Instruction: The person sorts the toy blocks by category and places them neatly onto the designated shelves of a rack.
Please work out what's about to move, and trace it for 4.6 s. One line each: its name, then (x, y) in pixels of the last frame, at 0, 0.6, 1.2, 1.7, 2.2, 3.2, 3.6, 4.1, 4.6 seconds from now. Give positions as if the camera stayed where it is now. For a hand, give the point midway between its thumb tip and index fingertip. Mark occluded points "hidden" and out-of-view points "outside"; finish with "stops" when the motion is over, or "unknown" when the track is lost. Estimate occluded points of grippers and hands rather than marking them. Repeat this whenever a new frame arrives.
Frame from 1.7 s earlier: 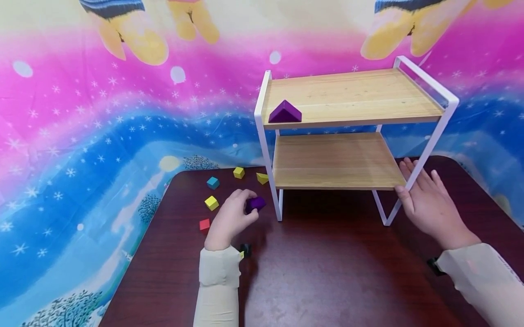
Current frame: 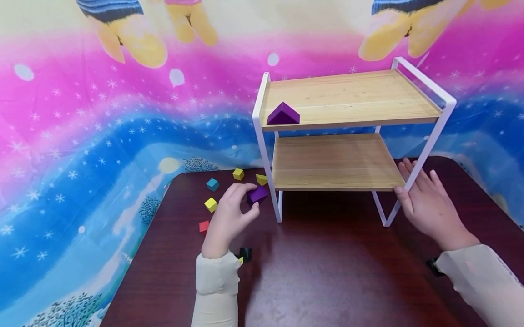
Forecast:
purple triangular block: (258, 194) (261, 190) (264, 188) (269, 188) (275, 187) (279, 173) (282, 165) (283, 156) (286, 147)
left hand: (259, 197) (263, 193) (265, 192) (270, 191) (275, 192) (280, 179) (283, 169) (282, 160) (285, 149)

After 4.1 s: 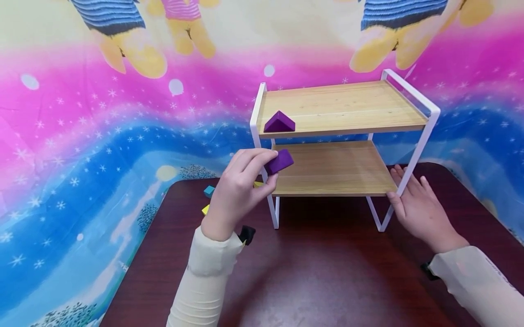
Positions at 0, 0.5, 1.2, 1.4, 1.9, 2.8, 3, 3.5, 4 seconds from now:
purple triangular block: (279, 162) (283, 153) (286, 135) (288, 135) (294, 127) (305, 116) (308, 117) (318, 119) (323, 119)
left hand: (279, 166) (281, 155) (283, 139) (285, 137) (291, 128) (306, 116) (309, 116) (318, 118) (324, 118)

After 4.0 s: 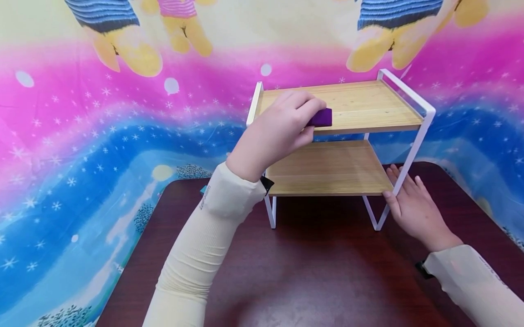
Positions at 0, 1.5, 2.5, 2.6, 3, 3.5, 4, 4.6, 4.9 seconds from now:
left hand: (321, 117) (324, 117) (323, 118) (322, 119) (322, 117) (318, 118) (316, 126) (296, 145) (281, 154)

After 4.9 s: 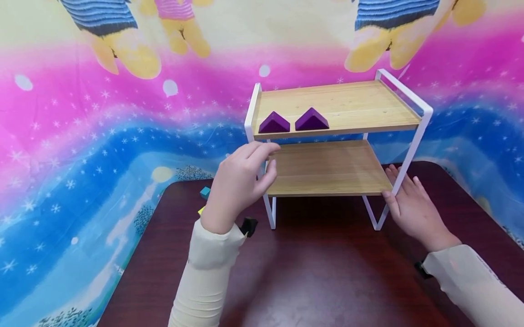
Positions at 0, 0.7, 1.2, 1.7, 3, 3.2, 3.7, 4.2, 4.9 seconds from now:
left hand: (279, 155) (255, 165) (252, 168) (251, 174) (252, 192) stops

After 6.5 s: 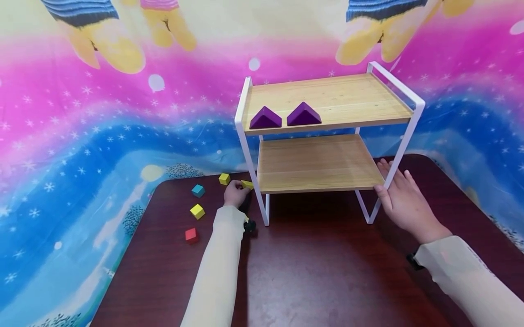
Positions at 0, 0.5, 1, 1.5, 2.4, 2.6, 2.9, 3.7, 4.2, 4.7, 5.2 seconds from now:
yellow triangular block: (246, 184) (245, 185) (241, 184) (236, 183) (235, 182) (237, 178) (240, 178) (240, 173) (237, 172) (235, 171) (234, 168)
left hand: (248, 187) (246, 185) (241, 183) (236, 182) (236, 179) (238, 176) (240, 174) (237, 172) (233, 171) (231, 169) (230, 166)

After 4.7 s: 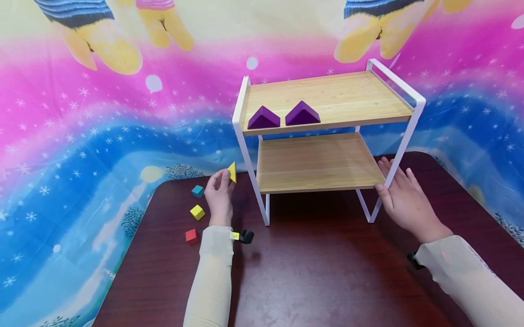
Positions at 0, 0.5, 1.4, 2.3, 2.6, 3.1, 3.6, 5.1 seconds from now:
yellow triangular block: (232, 172) (231, 169) (224, 162) (218, 153) (215, 148) (212, 139) (208, 131) (248, 112)
left hand: (229, 169) (227, 166) (220, 159) (212, 149) (208, 145) (205, 136) (202, 129) (242, 108)

